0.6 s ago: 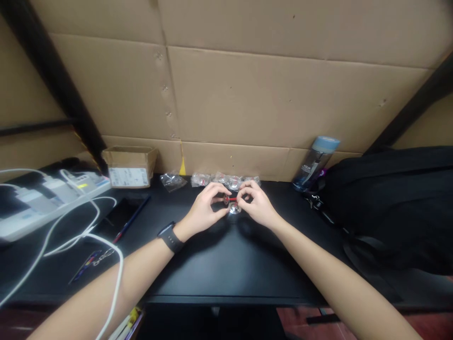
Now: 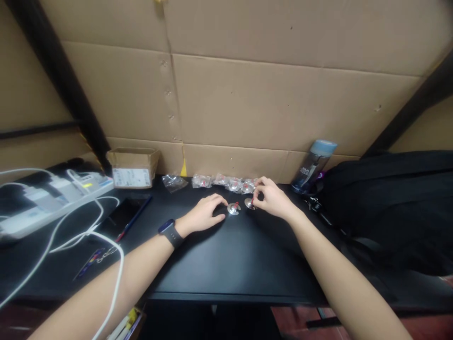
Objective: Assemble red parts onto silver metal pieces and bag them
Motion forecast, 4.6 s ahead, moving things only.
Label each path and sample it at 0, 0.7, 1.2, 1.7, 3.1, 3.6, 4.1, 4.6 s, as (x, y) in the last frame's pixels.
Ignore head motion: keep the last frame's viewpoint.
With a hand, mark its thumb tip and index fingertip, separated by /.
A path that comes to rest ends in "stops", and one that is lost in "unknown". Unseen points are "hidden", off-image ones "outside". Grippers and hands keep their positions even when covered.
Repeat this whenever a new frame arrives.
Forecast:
silver disc with red part: (234, 209) (234, 208) (233, 210) (231, 211) (227, 199) stops
silver disc with red part: (250, 202) (244, 207) (242, 204) (244, 203) (229, 198) stops
left hand: (225, 216)/(229, 208) (227, 224)/(237, 213) (230, 211)/(237, 200) (232, 209)/(233, 209) (224, 195)/(225, 199) stops
right hand: (253, 200)/(255, 202) (249, 206)/(246, 202) (245, 206)/(241, 205) (247, 203)/(246, 204) (231, 202)/(228, 191) (231, 203)/(229, 192) (232, 200)/(227, 190) (228, 209)/(225, 191)

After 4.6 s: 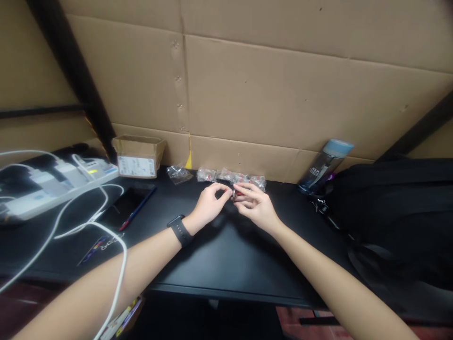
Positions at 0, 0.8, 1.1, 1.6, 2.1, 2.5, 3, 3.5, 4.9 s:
silver disc with red part: (234, 195) (239, 192) (241, 193) (244, 193) (239, 198) (234, 209) stops
silver disc with red part: (236, 195) (242, 193) (244, 193) (247, 193) (242, 198) (237, 208) (236, 210) (237, 209) hidden
clear plastic bag: (179, 174) (187, 176) (185, 178) (210, 204) (222, 209) (224, 215) stops
left hand: (231, 191)/(232, 195) (185, 177)/(189, 172) (183, 186)/(185, 177) (201, 210)/(212, 196) (212, 218)/(221, 201) (221, 223)/(228, 211) (226, 212)/(229, 211) (225, 214)/(230, 212) (230, 212)/(230, 203)
right hand: (236, 206)/(234, 187) (242, 200)/(238, 187) (245, 200)/(240, 188) (247, 200)/(241, 189) (241, 207)/(237, 193) (235, 220)/(230, 207) (237, 221)/(230, 206) (239, 220)/(233, 204) (234, 221)/(231, 205)

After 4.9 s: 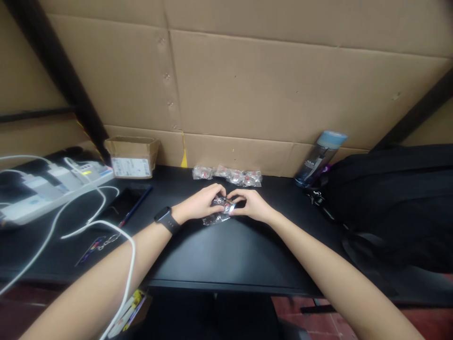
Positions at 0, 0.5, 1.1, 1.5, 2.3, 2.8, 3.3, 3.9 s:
clear plastic bag: (217, 213) (216, 215) (216, 212) (221, 203) (237, 199) (228, 197) (229, 201) (230, 204)
left hand: (226, 207)/(226, 199) (222, 209)/(225, 198) (225, 207)/(228, 191) (227, 197)/(227, 183) (235, 201)/(235, 196) (227, 192)/(227, 191) (224, 196)/(226, 190) (223, 207)/(230, 197)
right hand: (229, 216)/(227, 200) (230, 213)/(226, 206) (227, 208)/(227, 200) (235, 194)/(234, 183) (242, 184)/(245, 176) (241, 194)/(239, 179) (237, 197)/(236, 185) (240, 198)/(236, 199)

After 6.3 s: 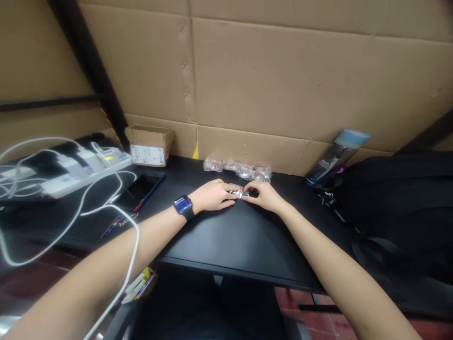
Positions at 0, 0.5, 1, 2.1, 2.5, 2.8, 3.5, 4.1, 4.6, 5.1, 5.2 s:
clear plastic bag: (239, 194) (239, 196) (235, 194) (216, 174) stops
clear plastic bag of parts: (261, 175) (261, 175) (261, 175) (261, 175) (261, 175) (261, 175) (261, 175) (263, 174) (233, 189) (233, 182) (232, 183)
left hand: (234, 203)/(242, 201) (232, 201)/(241, 200) (230, 199)/(235, 194) (215, 183)/(201, 162) (213, 185)/(200, 170) (211, 185)/(201, 170) (210, 184)/(201, 169) (209, 183)/(213, 165) (235, 196)/(240, 185) (233, 185)/(234, 179) (233, 184)/(234, 176)
right hand: (243, 198)/(243, 194) (243, 200)/(243, 193) (243, 199)/(236, 194) (269, 192)/(282, 174) (267, 192)/(278, 179) (267, 192)/(278, 179) unknown

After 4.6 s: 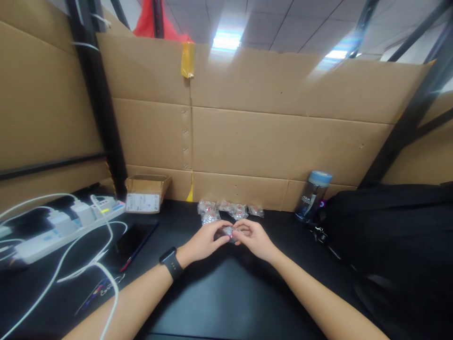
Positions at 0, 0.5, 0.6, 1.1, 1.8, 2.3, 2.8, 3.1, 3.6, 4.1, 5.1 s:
clear plastic bag of parts: (228, 232) (227, 226) (226, 228) (227, 231) (227, 221) (228, 220) (226, 223) (226, 224) (226, 230) (230, 233) (230, 229)
left hand: (230, 239)/(234, 226) (227, 227)/(228, 220) (227, 226)/(228, 217) (225, 221)/(226, 218) (227, 231)/(223, 209) (229, 236)/(222, 208) (230, 235)/(222, 210) (230, 234)/(223, 212) (230, 243)/(226, 217) (221, 247)/(225, 222) (230, 237)/(222, 222)
right hand: (233, 232)/(233, 231) (233, 231)/(234, 232) (233, 231)/(235, 232) (236, 230)/(232, 233) (234, 235)/(233, 225) (237, 231)/(233, 225) (233, 235)/(228, 232) (233, 237)/(227, 234) (235, 232)/(232, 235) (240, 221)/(241, 226) (236, 225)/(238, 230)

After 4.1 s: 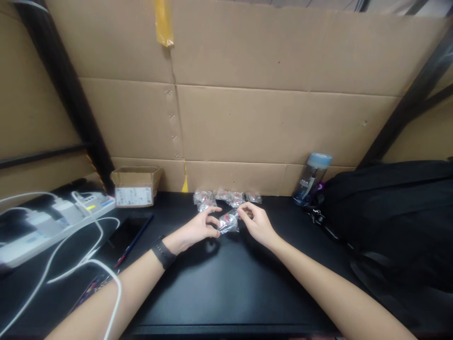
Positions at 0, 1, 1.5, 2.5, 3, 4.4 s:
clear plastic bag of parts: (228, 222) (227, 218) (227, 216) (229, 219) (237, 223) (223, 236)
left hand: (219, 236)/(221, 211) (227, 225)/(219, 211) (217, 222)/(217, 206) (212, 220)/(215, 208) (215, 227)/(222, 214) (222, 225)/(222, 210)
right hand: (238, 210)/(238, 215) (233, 214)/(235, 219) (237, 212)/(239, 217) (244, 215)/(245, 204) (251, 211)/(242, 208) (238, 222)/(233, 222)

